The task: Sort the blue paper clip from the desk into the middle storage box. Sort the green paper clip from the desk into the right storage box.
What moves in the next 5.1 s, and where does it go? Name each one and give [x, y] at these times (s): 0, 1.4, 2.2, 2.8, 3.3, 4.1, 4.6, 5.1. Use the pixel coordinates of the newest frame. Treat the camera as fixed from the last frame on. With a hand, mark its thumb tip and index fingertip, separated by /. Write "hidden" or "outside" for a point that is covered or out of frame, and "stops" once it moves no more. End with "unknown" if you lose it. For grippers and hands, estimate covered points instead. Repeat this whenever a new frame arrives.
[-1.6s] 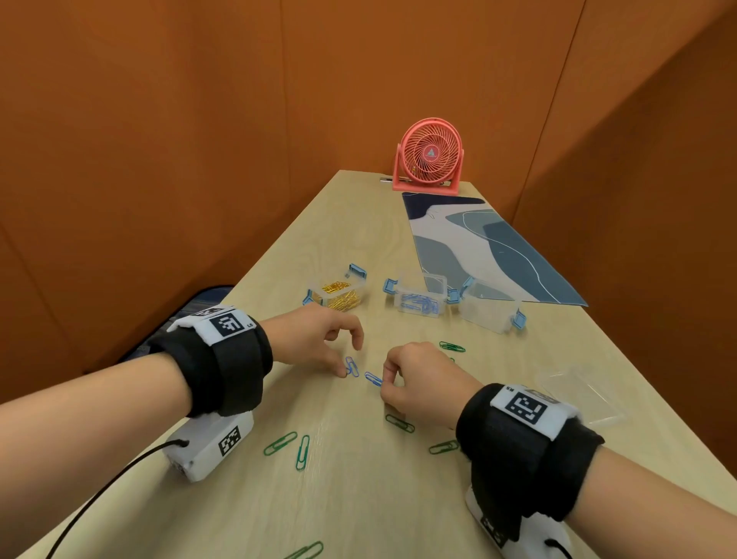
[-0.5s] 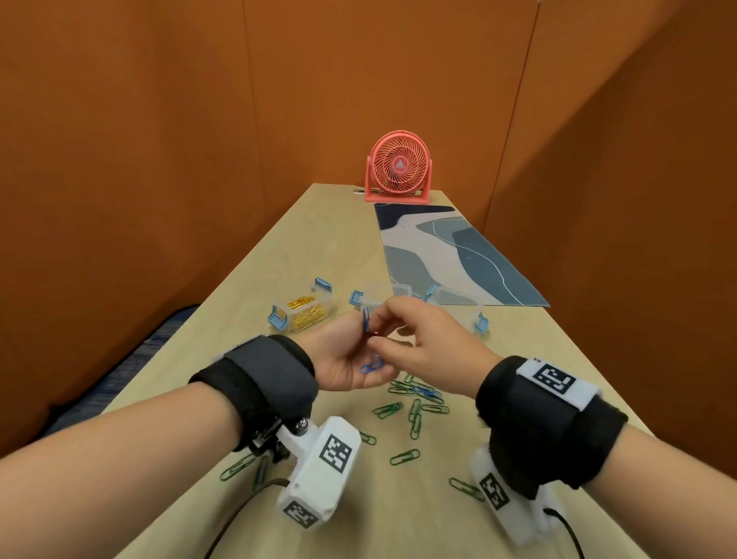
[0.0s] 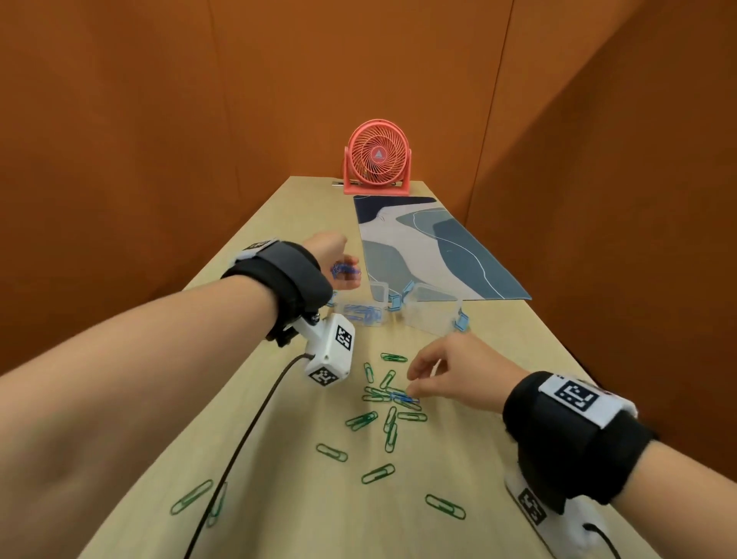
blue paper clip: [402, 398] [396, 328] hidden hidden hidden hidden hidden hidden
bunch of green paper clips: [385, 405] [385, 405] [385, 405] [352, 434] [358, 433] [358, 432] [356, 425] [358, 395]
left hand: [344, 242]/[360, 261] [384, 329]/[394, 325] [365, 281]/[366, 281] outside [194, 544]/[214, 471] [377, 409]/[379, 385] [355, 438]/[371, 412] [352, 401]/[361, 392]
right hand: [401, 389]/[404, 378] [444, 473]/[405, 376] [404, 458]/[400, 353] [363, 463]/[361, 372] [392, 477]/[396, 390] [360, 407]/[362, 375] [360, 441]/[352, 389] [375, 406]/[363, 397]

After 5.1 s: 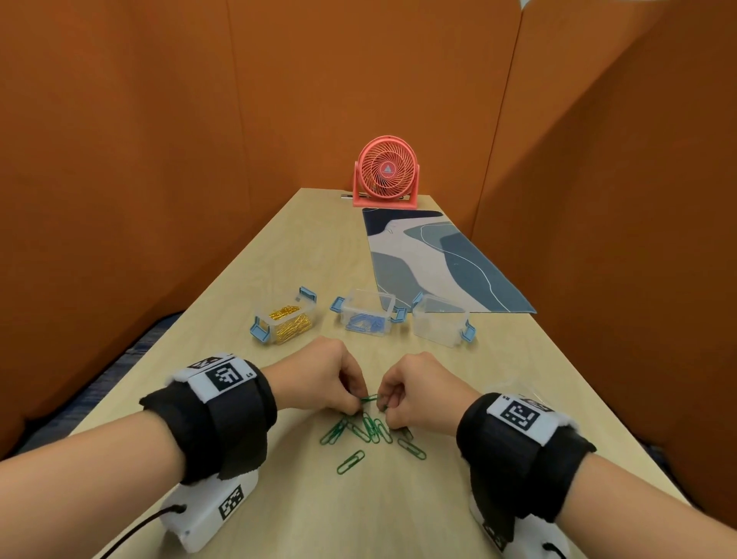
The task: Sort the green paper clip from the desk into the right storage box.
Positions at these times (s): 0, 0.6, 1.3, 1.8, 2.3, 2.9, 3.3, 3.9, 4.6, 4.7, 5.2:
bunch of green paper clips: [368, 400] [449, 287] [438, 330] stops
bunch of green paper clips: [368, 430] [368, 430] [368, 430] [375, 423] [371, 393] [439, 328] hidden hidden hidden hidden hidden
bunch of green paper clips: hidden hidden hidden hidden hidden [374, 410] [374, 410] [365, 416] [357, 429] [362, 425] [427, 301]
left hand: [363, 405]/[372, 397] [448, 286]/[446, 284] [358, 485]/[360, 396] [373, 429]/[378, 414] [373, 381]/[378, 376] [437, 296]/[443, 293] [331, 425]/[348, 385] [366, 443]/[390, 405] [358, 430]/[364, 421] [362, 427]/[361, 421] [425, 304]/[417, 305]
right hand: [386, 411]/[373, 402] [459, 286]/[458, 283] [400, 454]/[383, 370] [378, 418]/[375, 401] [411, 375]/[404, 371] [459, 300]/[456, 290] [416, 455]/[387, 390] [385, 428]/[380, 400] [404, 423]/[399, 418] [401, 417]/[400, 418] [404, 439]/[388, 420]

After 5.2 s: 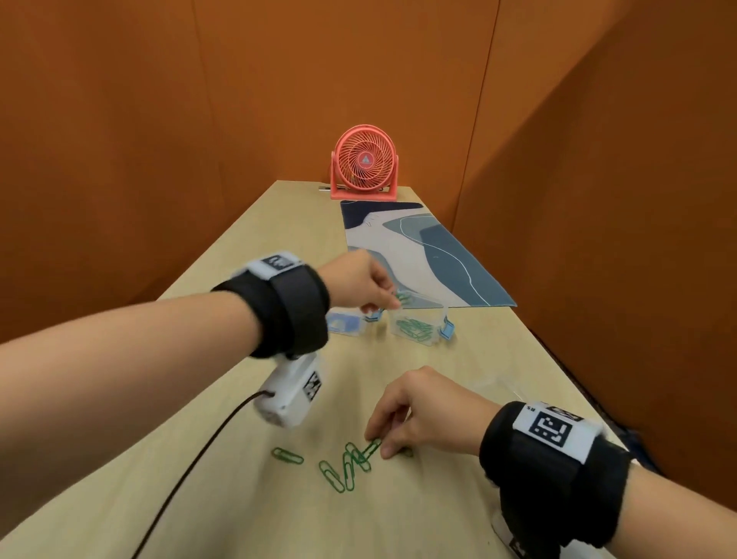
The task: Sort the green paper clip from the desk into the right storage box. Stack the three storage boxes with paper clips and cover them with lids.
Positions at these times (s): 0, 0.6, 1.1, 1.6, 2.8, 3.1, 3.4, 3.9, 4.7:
clear box of yellow paper clips: [252, 321] [252, 321] [252, 321] [252, 321] [252, 321] [252, 321] [252, 321] [256, 322] [282, 426]
clear box for green paper clips: [417, 320] [417, 320] [417, 320] [417, 320] [417, 320] [417, 317] [410, 353] [395, 372] [311, 353]
bunch of green paper clips: [350, 464] [350, 464] [352, 462] [358, 459] [417, 327] hidden hidden hidden hidden
green paper clip: [405, 451] [413, 465] [447, 471] hidden hidden hidden hidden hidden hidden
left hand: [400, 302]/[392, 304] [298, 466]/[312, 444] [332, 471]/[354, 447] [349, 475]/[347, 462] [403, 321]/[398, 309] [369, 463]/[388, 441] [374, 425]/[384, 408] [274, 328]/[241, 286] [320, 372]/[334, 309]
right hand: [377, 451]/[360, 430] [387, 457]/[397, 427] [410, 478]/[426, 447] [404, 458]/[407, 460] [422, 285]/[424, 278] [416, 328]/[429, 289] [418, 369]/[413, 320] [401, 386]/[390, 331] [320, 368]/[326, 304]

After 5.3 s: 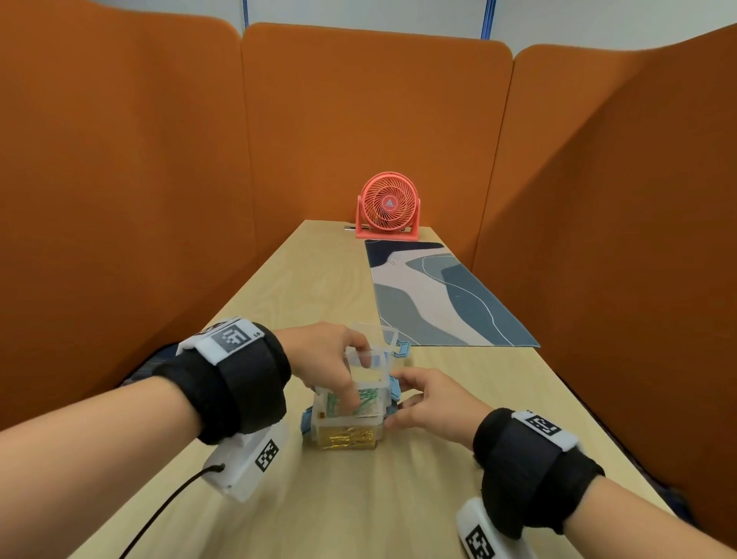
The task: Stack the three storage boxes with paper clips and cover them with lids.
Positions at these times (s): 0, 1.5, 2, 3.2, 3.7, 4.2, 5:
clear box of blue paper clips: [375, 339] [375, 339] [375, 339] [410, 347] [404, 353] [407, 353] [399, 362]
clear box for green paper clips: [351, 390] [373, 397] [384, 391] [392, 400] stops
left hand: [358, 404]/[371, 365] [370, 366]/[340, 401] [369, 369]/[348, 402] [405, 361]/[404, 323] [400, 372]/[406, 337] [414, 376]/[408, 337] [370, 349]/[358, 350]
right hand: [379, 418]/[370, 377] [393, 373]/[391, 383] [405, 364]/[400, 379] [435, 363]/[431, 377] [434, 365]/[429, 380] [442, 322]/[435, 359] [426, 321]/[434, 367]

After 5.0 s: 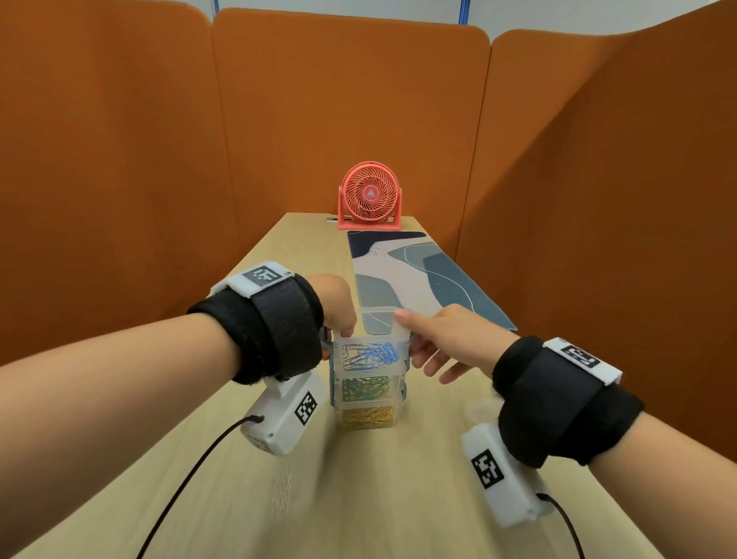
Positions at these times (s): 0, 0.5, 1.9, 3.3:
clear plastic lid: [484, 411] [498, 428] [361, 313] [360, 322]
left hand: [345, 339]/[333, 340] [374, 294]/[358, 298] [390, 335]/[391, 304] [388, 361]/[384, 306]
right hand: [398, 308]/[407, 353] [478, 441]/[492, 408] [406, 332]/[397, 342] [378, 308]/[399, 322]

